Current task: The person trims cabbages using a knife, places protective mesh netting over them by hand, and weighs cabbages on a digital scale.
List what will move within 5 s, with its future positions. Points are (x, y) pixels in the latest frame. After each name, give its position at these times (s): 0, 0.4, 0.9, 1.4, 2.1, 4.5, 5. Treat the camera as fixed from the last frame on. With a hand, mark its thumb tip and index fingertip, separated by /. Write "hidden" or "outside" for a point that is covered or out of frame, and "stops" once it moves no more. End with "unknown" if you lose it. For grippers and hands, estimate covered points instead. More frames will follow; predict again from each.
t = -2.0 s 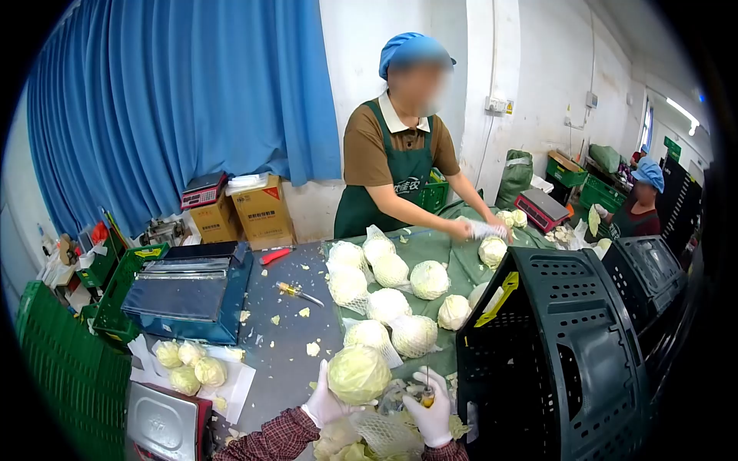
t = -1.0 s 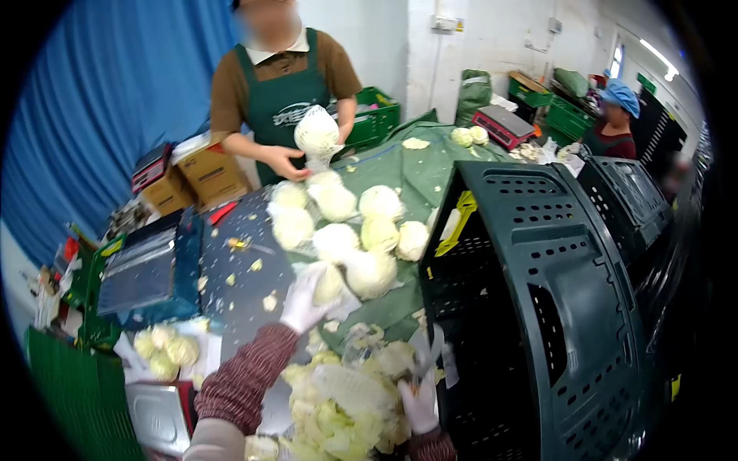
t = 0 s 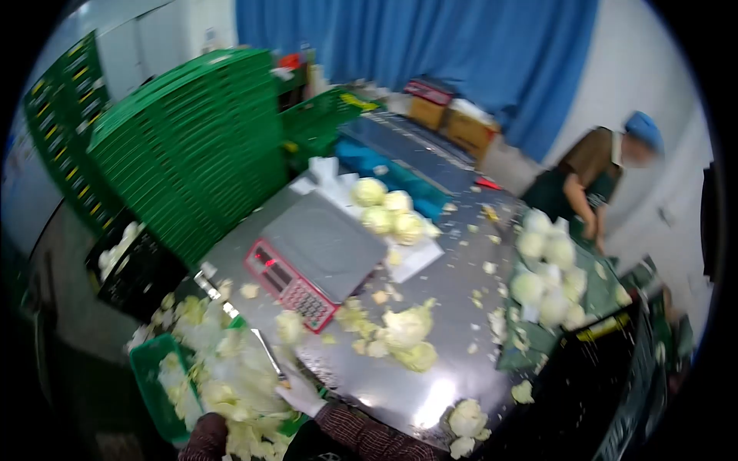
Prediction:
curved knife with yellow-brown handle: (272, 360) (438, 365) (454, 358) (454, 358) hidden hidden hidden
pile of cabbage leaves and used wrapping: (240, 386) (264, 355) stops
empty dark crate with yellow handles: (600, 392) (600, 392) (600, 392) outside outside outside outside
left hand: (238, 388)/(228, 372) (278, 389)/(264, 369) (400, 373)/(410, 348) unknown
right hand: (284, 382)/(287, 358) (428, 368)/(433, 365) outside/(467, 456) unknown

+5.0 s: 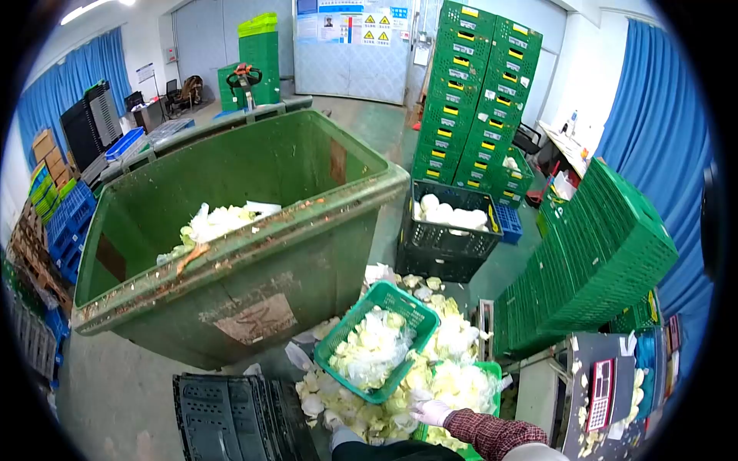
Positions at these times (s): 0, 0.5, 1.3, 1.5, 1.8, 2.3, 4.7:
dark crate of wrapped cabbages: (453, 224) (453, 224) (453, 224) (453, 224) (453, 224) (453, 224) (500, 282)

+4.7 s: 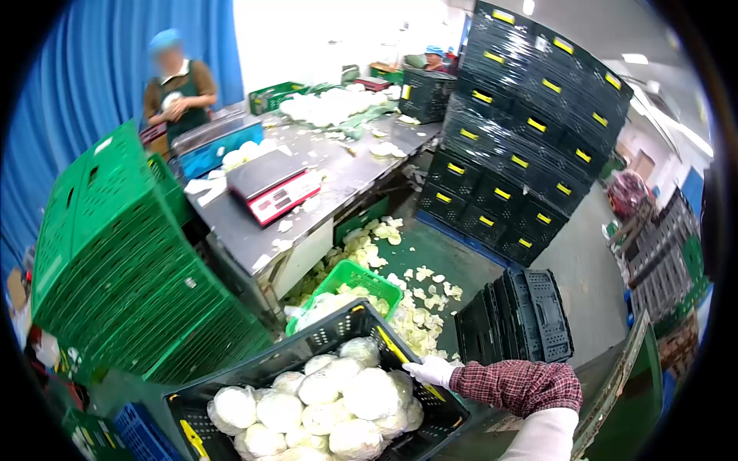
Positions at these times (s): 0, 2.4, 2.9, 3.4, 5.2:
dark crate of wrapped cabbages: (317, 403) hidden hidden (420, 125) hidden

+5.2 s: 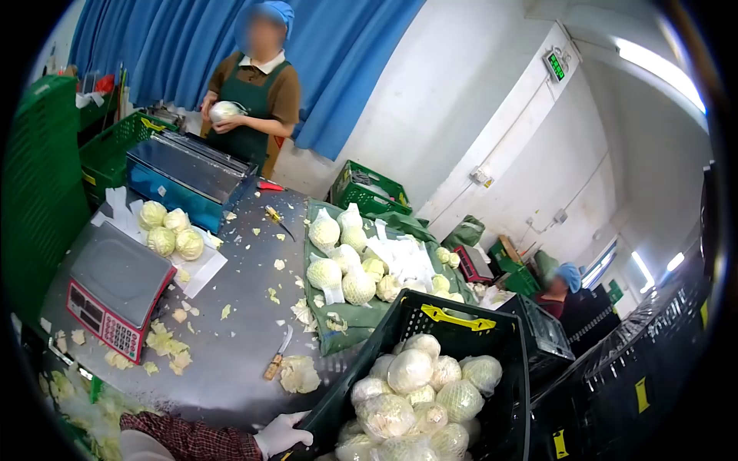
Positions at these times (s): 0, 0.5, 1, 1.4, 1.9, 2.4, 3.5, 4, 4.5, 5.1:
curved knife with yellow-brown handle: (279, 355) (279, 355) (279, 355) (279, 355) (287, 356) (261, 372) (279, 371) (291, 389) (260, 387) (270, 373)
pale green cabbage: hidden (358, 426) (342, 422) (296, 409) (224, 372) (225, 357) (245, 373) (270, 384) (244, 373) (257, 380)
white mesh netting and plastic wrap: hidden hidden (343, 420) (297, 408) (226, 370) (226, 355) (248, 372) (273, 382) (247, 372) (260, 378)
plastic-wrapped cabbage: hidden (406, 306) (336, 302) stops

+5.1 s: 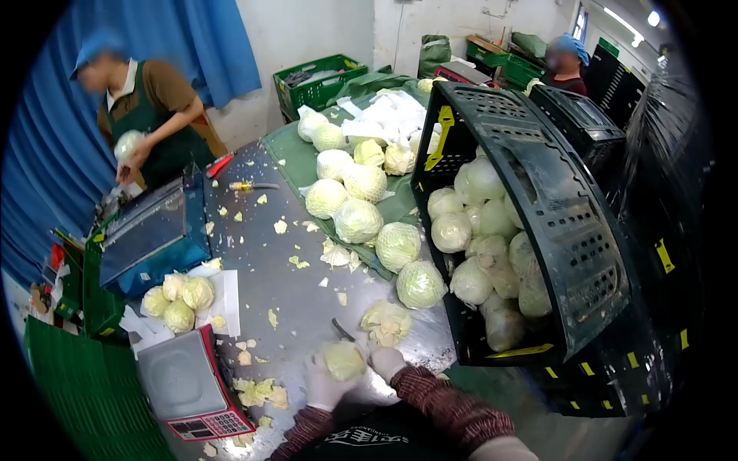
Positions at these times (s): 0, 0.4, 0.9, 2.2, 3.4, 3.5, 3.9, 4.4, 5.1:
curved knife with yellow-brown handle: (352, 339) (341, 349) (343, 347) (387, 295) (341, 374) (327, 373) (325, 373) (348, 337) (340, 355)
pale green cabbage: (344, 361) (328, 375) (318, 385) (289, 361) (313, 374) (312, 371) (317, 363) (319, 366) (304, 380)
white mesh netting and plastic wrap: (344, 361) (330, 377) (339, 387) (324, 362) (352, 405) (353, 406) (358, 407) (364, 388) (354, 402)
left hand: (353, 375)/(322, 349) (341, 395)/(303, 362) (328, 395)/(291, 373) (252, 372)/(272, 343) (322, 395)/(291, 355) (326, 390)/(289, 356) (335, 378)/(291, 350) (334, 383)/(294, 357) (322, 396)/(286, 371)
right hand: (365, 356)/(371, 350) (341, 371)/(352, 353) (346, 377)/(340, 373) (365, 334)/(363, 321) (343, 381)/(340, 364) (344, 388)/(340, 368) (342, 385)/(340, 363) (351, 338)/(356, 312) (337, 362)/(343, 350)

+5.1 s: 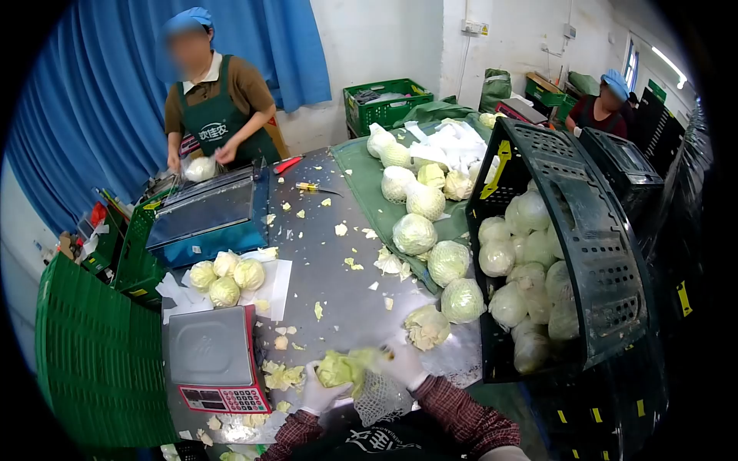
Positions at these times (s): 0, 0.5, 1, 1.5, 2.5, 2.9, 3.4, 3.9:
curved knife with yellow-brown handle: (381, 350) (363, 345) (371, 353) (358, 361) (349, 357) (405, 322) (382, 323) (399, 344)
pale green cabbage: (338, 370) (353, 366) (352, 359) (352, 355) (345, 371) (340, 382) (351, 351) (357, 366)
white mesh netting and plastic wrap: (382, 398) (387, 395) (385, 367) (390, 357) (394, 401) (418, 378) (404, 392) (409, 391)
large green cabbage leaf: (362, 362) (400, 304) stops
left hand: (352, 388)/(322, 359) (341, 380)/(351, 376) (366, 378)/(331, 340) (368, 372)/(333, 341) (358, 386)/(328, 359) (342, 396)/(327, 360) (321, 367)/(336, 348) (368, 388)/(343, 349)
right hand: (376, 357)/(383, 347) (361, 375)/(367, 347) (377, 370)/(382, 351) (369, 374)/(376, 350) (360, 381)/(358, 355) (399, 345)/(406, 326) (374, 348)/(368, 337) (393, 352)/(394, 342)

